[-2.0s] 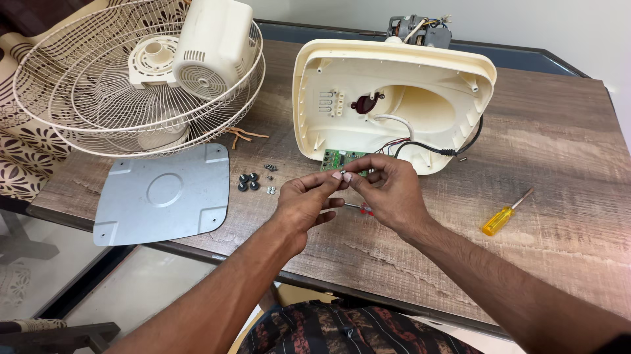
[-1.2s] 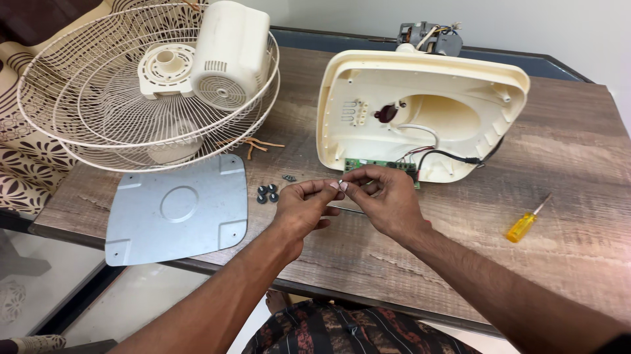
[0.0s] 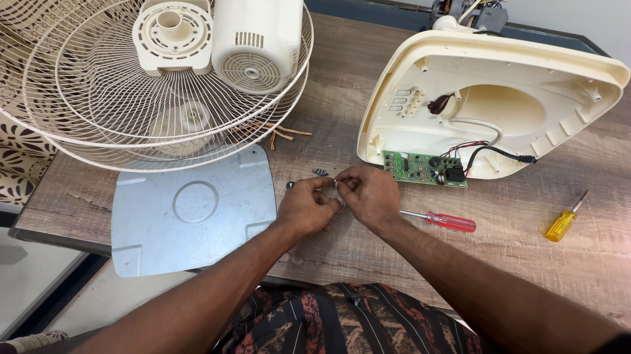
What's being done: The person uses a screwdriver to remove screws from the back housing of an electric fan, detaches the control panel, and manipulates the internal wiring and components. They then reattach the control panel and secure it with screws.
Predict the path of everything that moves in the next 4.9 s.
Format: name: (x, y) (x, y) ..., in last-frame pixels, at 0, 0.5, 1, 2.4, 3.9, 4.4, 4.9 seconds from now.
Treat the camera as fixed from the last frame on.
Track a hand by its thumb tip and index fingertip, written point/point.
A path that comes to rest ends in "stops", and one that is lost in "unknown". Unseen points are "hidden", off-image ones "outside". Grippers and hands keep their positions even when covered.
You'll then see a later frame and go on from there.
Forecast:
red-handled screwdriver: (430, 217) (430, 217) (430, 217) (444, 185) (459, 157) (460, 154) (475, 155)
small silver screw: (335, 182) (336, 183) hidden (352, 193) hidden hidden hidden
left hand: (336, 206)/(328, 183) (331, 202)/(328, 183) (367, 193)/(370, 193) (440, 178)/(434, 187) (459, 144)/(451, 146) (456, 141)/(456, 147) (478, 141)/(469, 146)
right hand: (340, 187)/(340, 181) (342, 188)/(342, 179) (380, 194)/(379, 186) (462, 213)/(453, 199) (468, 165)/(449, 182) (465, 168)/(456, 183) (491, 161)/(467, 169)

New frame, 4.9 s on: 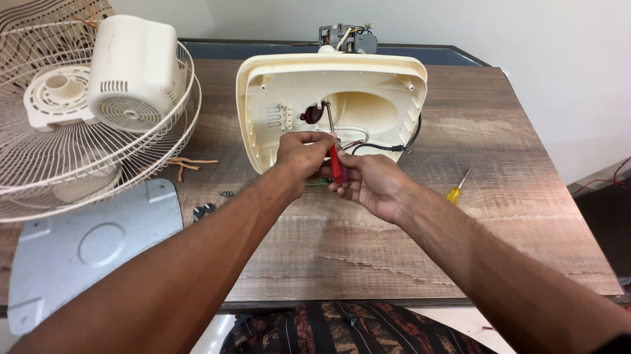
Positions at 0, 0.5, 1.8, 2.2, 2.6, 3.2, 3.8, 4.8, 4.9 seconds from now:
red-handled screwdriver: (334, 149) (334, 139) (314, 147) (318, 147) stops
small silver screw: (327, 103) (324, 104) (315, 107) stops
left hand: (335, 137)/(333, 143) (332, 139)/(336, 144) (318, 142)/(322, 151) (323, 143)/(328, 148) (323, 144)/(328, 147) (324, 143)/(327, 149) (324, 141)/(328, 147) stops
right hand: (343, 152)/(328, 162) (330, 161)/(353, 154) (309, 163)/(314, 173) (317, 177)/(327, 144) (329, 145)/(335, 169) (332, 157)/(311, 172) (323, 171)/(337, 152) (329, 160)/(315, 172) (320, 163)/(321, 175)

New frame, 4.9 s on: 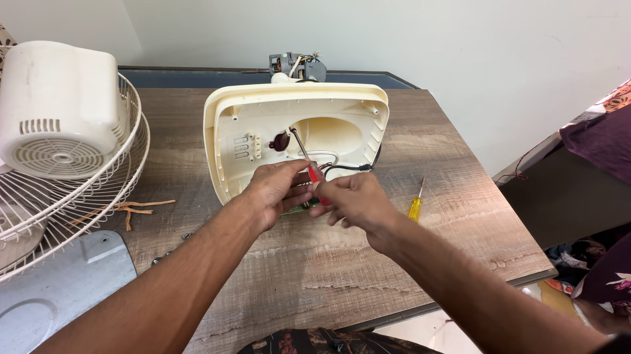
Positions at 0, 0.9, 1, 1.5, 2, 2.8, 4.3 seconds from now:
left hand: (305, 163)/(313, 170) (308, 160)/(316, 166) (309, 159)/(316, 166) (306, 162)/(317, 169) (310, 158)/(318, 165) (308, 158)/(320, 168) (312, 175)/(310, 175)
right hand: (313, 186)/(313, 198) (323, 167)/(333, 184) (336, 165)/(317, 202) (316, 185)/(315, 197) (320, 194)/(331, 174) (331, 176)/(308, 193) (299, 216)/(324, 192)

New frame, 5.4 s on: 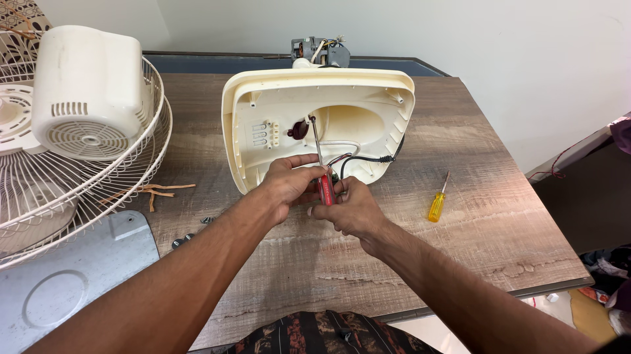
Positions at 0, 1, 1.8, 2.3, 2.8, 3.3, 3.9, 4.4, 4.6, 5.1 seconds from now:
red-handled screwdriver: (323, 171) (323, 180) (318, 196) (318, 195) (318, 202) (322, 204) (323, 214) stops
small silver screw: (313, 118) (313, 123) (330, 134) (339, 136) (332, 197) (331, 218) (336, 225) (324, 218) (298, 214) (244, 215)
left hand: (327, 171)/(319, 162) (325, 180)/(319, 169) (317, 211)/(319, 187) (318, 210)/(322, 187) (321, 209)/(316, 194) (299, 200)/(307, 209) (300, 218)/(310, 220) (294, 218)/(299, 226) (285, 215)/(288, 222) (239, 218)/(242, 221)
right hand: (312, 213)/(330, 197) (312, 226)/(330, 208) (342, 149)/(346, 143) (337, 143)/(340, 145) (336, 198)/(335, 194) (338, 224)/(334, 216) (340, 228)/(338, 224) (328, 221)/(327, 212) (303, 215)/(303, 207) (249, 217)/(246, 210)

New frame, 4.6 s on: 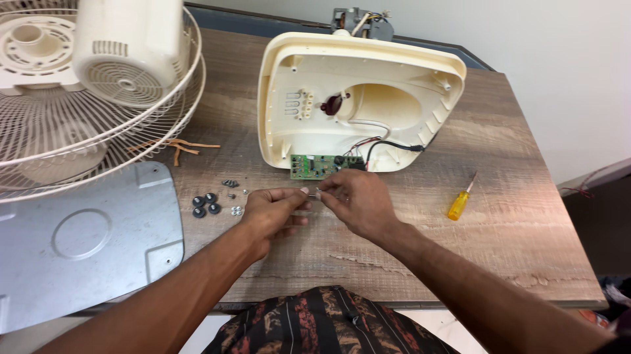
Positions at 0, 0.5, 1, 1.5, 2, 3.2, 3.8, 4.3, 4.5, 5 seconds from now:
purple oval plastic cover: (332, 104) (332, 104) (332, 104) (332, 104) (332, 104) (332, 104) (332, 107) (334, 113) (335, 115) (333, 130)
small silver screw: (317, 195) (263, 188) (249, 179) (248, 185) (249, 186) hidden hidden hidden hidden hidden
left hand: (304, 194)/(306, 201) (258, 190)/(260, 194) (236, 190)/(234, 188) (242, 197)/(243, 189) (241, 197)/(242, 186) (303, 134)/(303, 119) (330, 135)/(315, 108) (323, 128)/(324, 118) (319, 124)/(320, 117) (301, 128)/(305, 128)
right hand: (323, 197)/(323, 189) (268, 191)/(266, 183) (256, 181)/(256, 179) (254, 188)/(255, 185) (256, 189)/(258, 185) (330, 109)/(341, 103) (350, 124)/(353, 94) (355, 122)/(362, 97) (354, 123)/(366, 98) (360, 124)/(364, 117)

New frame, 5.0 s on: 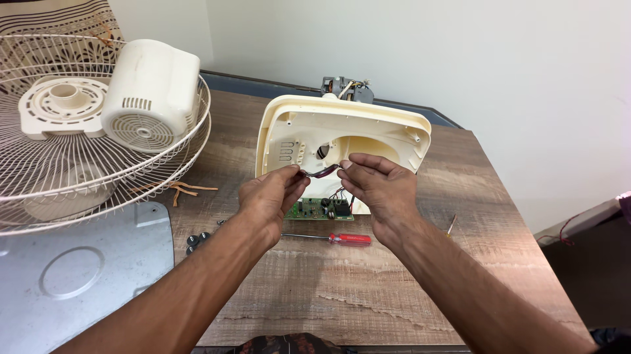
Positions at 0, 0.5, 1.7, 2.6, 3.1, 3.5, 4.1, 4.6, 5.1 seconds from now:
purple oval plastic cover: (323, 172) (319, 175) (327, 194) (339, 199) (332, 208) (301, 223) (263, 248) (267, 247) hidden
left hand: (296, 170)/(299, 170) (292, 176)/(291, 160) (320, 194)/(321, 193) (318, 208)/(319, 198) (308, 206)/(309, 210) (281, 223)/(281, 217) (245, 257)/(242, 236) (249, 249)/(239, 226) (289, 230)/(285, 205)
right hand: (347, 167)/(351, 161) (350, 179)/(348, 171) (350, 201)/(348, 189) (366, 199)/(361, 194) (356, 202)/(351, 204) (322, 235)/(320, 225) (280, 252)/(283, 248) (288, 235)/(289, 231) (353, 219)/(358, 215)

